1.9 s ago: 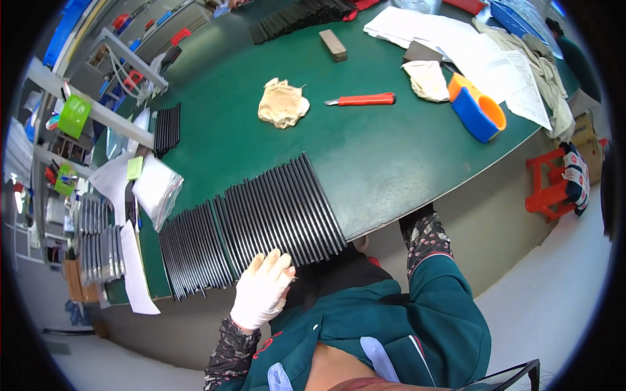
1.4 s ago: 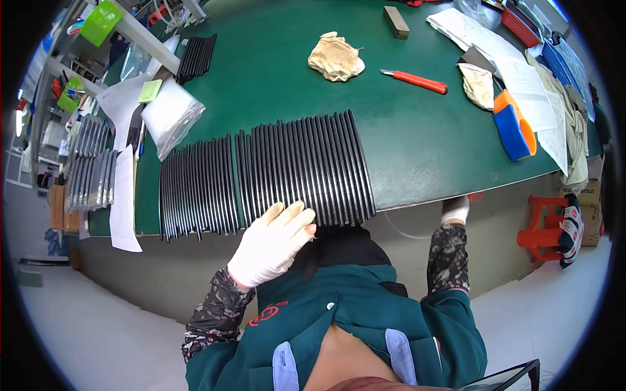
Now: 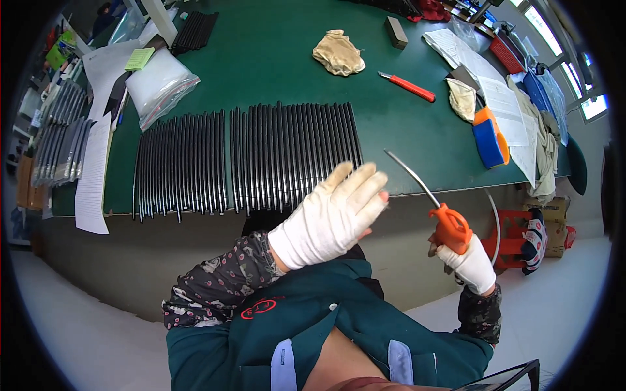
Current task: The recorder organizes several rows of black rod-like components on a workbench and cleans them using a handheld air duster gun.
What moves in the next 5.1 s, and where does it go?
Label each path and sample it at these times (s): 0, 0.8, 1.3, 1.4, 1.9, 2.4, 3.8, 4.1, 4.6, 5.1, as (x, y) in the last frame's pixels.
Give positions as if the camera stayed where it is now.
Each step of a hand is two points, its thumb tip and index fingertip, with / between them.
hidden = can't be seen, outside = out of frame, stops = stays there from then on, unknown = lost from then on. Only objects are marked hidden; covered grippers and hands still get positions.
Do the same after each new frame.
orange air duster gun: (451, 228) (432, 233) (423, 222) (424, 218) (402, 207) (397, 203) (376, 195) (394, 193) (418, 197) (402, 190)
left hand: (358, 233)/(388, 198) (348, 245)/(377, 209) (349, 244)/(375, 213) (332, 244)/(357, 212) (297, 245)/(321, 207) unknown
right hand: (432, 252)/(430, 245) (421, 257)/(428, 246) (410, 249)/(413, 235) (410, 248)/(414, 234) (392, 234)/(402, 221) (389, 231)/(398, 217) (371, 221)/(380, 209) (384, 219)/(391, 209) (405, 224)/(409, 216) (395, 212)/(403, 201)

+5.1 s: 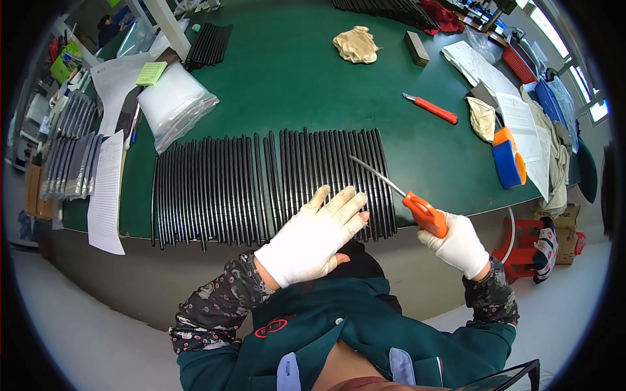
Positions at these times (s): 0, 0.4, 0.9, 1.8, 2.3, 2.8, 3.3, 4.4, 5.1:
orange air duster gun: (425, 215) (428, 207) (417, 224) (423, 225) (436, 239) (449, 261) (448, 276) (427, 279) (423, 270)
right hand: (418, 237)/(425, 225) (418, 233)/(426, 224) (411, 247)/(418, 235) (417, 247)/(424, 234) (428, 261)/(432, 250) (437, 282)/(440, 271) (435, 294)/(438, 283) (418, 298)/(425, 288) (412, 289)/(421, 278)

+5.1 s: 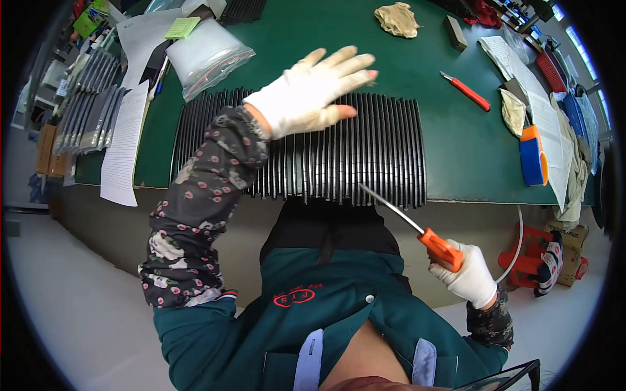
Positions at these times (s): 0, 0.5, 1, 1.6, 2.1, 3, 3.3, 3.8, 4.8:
orange air duster gun: (441, 250) (423, 251) (414, 232) (391, 238) (374, 226) (365, 212) (331, 217) (326, 215) (294, 199)
row of black rods: (299, 144) (299, 144) (299, 144) (299, 144) (299, 144) (299, 144) (299, 144) (299, 144) (272, 134)
left hand: (354, 114)/(372, 72) (325, 136)/(344, 101) (325, 136)/(344, 102) (265, 117)/(273, 74) (262, 128)/(273, 91) (222, 119)/(223, 75) (224, 137)/(228, 100) (225, 136)/(229, 100) (160, 107)/(205, 86)
right hand: (428, 268)/(438, 259) (415, 272)/(424, 261) (402, 256)/(411, 240) (386, 265)/(392, 245) (371, 253)/(380, 234) (355, 246)/(363, 225) (331, 242)/(344, 223) (325, 243)/(338, 224) (292, 230)/(312, 214)

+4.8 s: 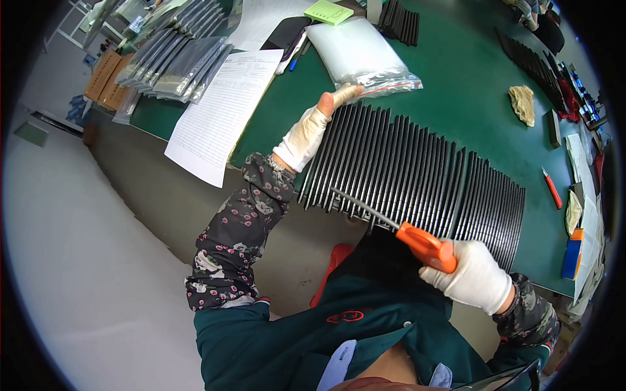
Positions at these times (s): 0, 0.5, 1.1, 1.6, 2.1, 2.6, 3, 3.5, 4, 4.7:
orange air duster gun: (426, 247) (420, 243) (460, 211) (438, 184) (446, 173) (465, 182) (465, 180) (438, 186) (430, 180) (473, 223)
left hand: (324, 95)/(359, 94) (335, 103)/(363, 95) (325, 100)/(356, 90) (327, 102)/(345, 80) (335, 103)/(348, 81) (357, 125)/(365, 93) (362, 131)/(365, 95) (354, 121)/(364, 94) (352, 120)/(360, 93) (368, 159)/(381, 126)
right hand: (420, 276)/(434, 265) (416, 268)/(428, 256) (446, 246)/(453, 242) (432, 219)/(439, 230) (438, 204)/(447, 224) (455, 215)/(459, 228) (456, 212)/(458, 225) (433, 219)/(439, 235) (424, 210)/(432, 229) (466, 248)/(469, 262)

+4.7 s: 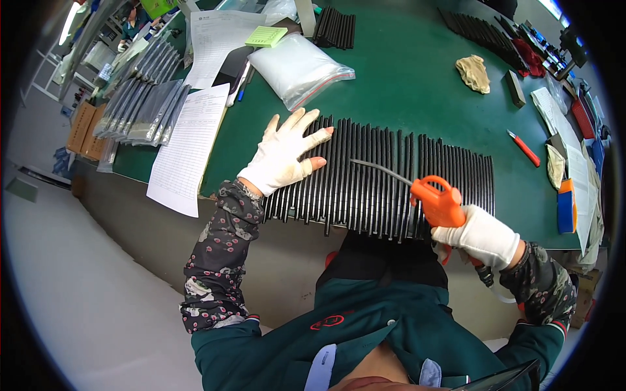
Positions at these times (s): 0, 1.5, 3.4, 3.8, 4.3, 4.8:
orange air duster gun: (438, 202) (445, 229) (462, 247) (452, 252) (448, 260) (488, 238)
row of black rods: (375, 180) (385, 181) stops
left hand: (324, 165)/(330, 131) (337, 233)/(335, 168) (358, 242)/(383, 171) unknown
right hand: (435, 229)/(444, 242) (438, 261)/(441, 263) (454, 281)/(455, 277) (448, 280)/(449, 276) (449, 281)/(450, 277) (478, 263)/(474, 264)

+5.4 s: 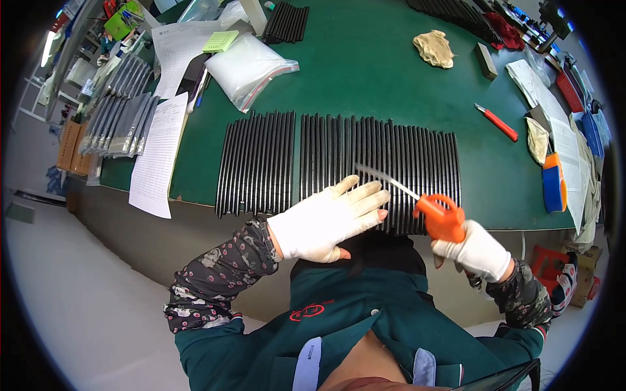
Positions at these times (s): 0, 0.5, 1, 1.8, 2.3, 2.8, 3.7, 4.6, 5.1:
orange air duster gun: (440, 218) (428, 209) (426, 183) (407, 165) (468, 185) (451, 190) (476, 245) (500, 234) (494, 194)
row of black rods: (340, 172) (338, 172) (335, 172) (335, 172) (335, 172) (338, 173) (352, 173) (396, 178) (396, 178)
left hand: (345, 255)/(381, 213) (345, 256)/(381, 214) (331, 237)/(351, 183) unknown
right hand: (431, 249)/(434, 249) (419, 239)/(423, 243) (426, 214)/(438, 205) (405, 196)/(420, 193) (459, 214)/(462, 222) (447, 215)/(452, 215) (471, 265)/(470, 263) (499, 224)/(494, 221) (490, 188)/(489, 185)

